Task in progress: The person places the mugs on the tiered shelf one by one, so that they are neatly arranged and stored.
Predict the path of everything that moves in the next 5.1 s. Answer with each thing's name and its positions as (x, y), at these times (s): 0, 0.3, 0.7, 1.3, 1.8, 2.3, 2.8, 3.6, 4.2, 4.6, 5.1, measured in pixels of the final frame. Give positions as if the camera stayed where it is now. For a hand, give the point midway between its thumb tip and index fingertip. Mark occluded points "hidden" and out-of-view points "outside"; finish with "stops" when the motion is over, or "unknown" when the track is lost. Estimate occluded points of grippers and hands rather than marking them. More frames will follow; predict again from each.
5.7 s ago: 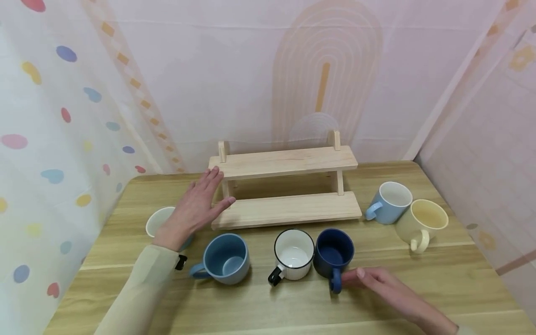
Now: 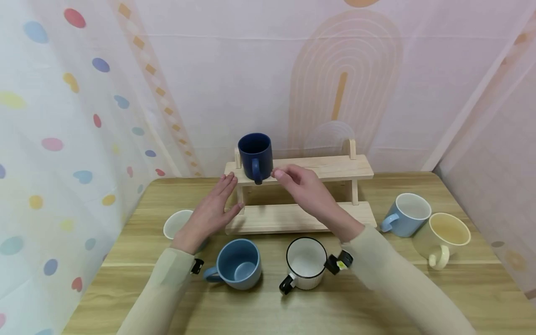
white mug with black rim and handle: (306, 262) (306, 262) (306, 262) (306, 262) (306, 262) (306, 262) (307, 249) (311, 244) (316, 243) (316, 242) (316, 235)

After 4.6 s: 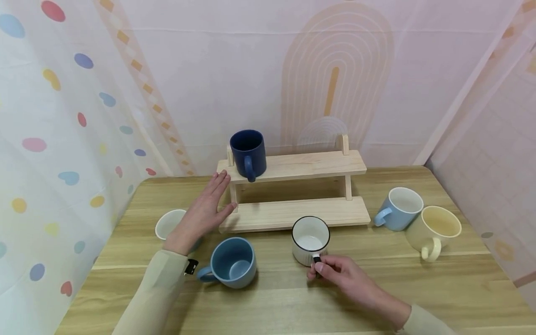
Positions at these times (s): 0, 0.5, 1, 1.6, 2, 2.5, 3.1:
white mug with black rim and handle: (310, 239) (311, 233) (306, 211) (289, 173) (285, 154) (285, 146) (283, 147)
right hand: (300, 268) (302, 262) (295, 240) (276, 199) (269, 179) (267, 165) (266, 163)

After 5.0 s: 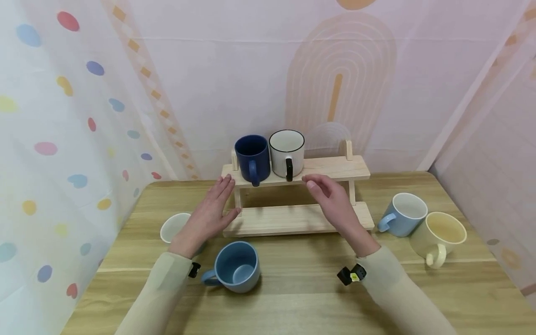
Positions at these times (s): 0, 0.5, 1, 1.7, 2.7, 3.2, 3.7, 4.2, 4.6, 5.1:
light blue mug with white interior: (405, 214) (405, 214) (405, 214) (405, 214) (405, 212) (406, 211) (404, 210) (401, 204) (400, 194) (394, 186)
right hand: (294, 180) (335, 202) (368, 216) (379, 225) (369, 220) (374, 219) (373, 215) (374, 214) (375, 209) (373, 207)

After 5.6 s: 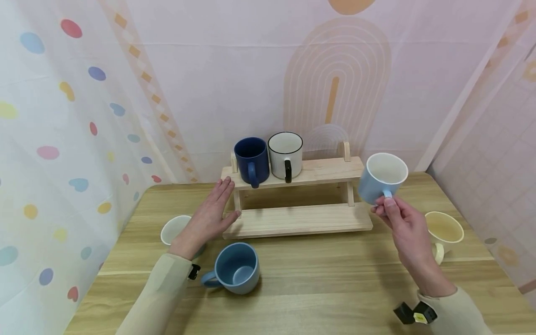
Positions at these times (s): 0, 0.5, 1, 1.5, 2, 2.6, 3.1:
light blue mug with white interior: (383, 178) (370, 167) (357, 160) (346, 153) (340, 148) (330, 148) (324, 151)
right hand: (366, 200) (357, 192) (345, 180) (335, 170) (327, 162) (318, 161) (312, 163)

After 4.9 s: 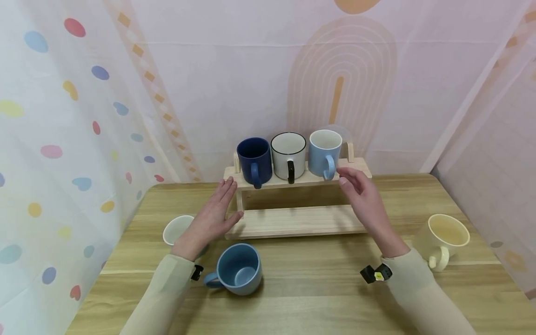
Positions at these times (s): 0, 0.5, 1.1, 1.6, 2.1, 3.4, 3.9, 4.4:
right hand: (326, 174) (345, 190) (380, 205) (419, 218) (453, 228) (433, 259) (427, 256) (426, 256)

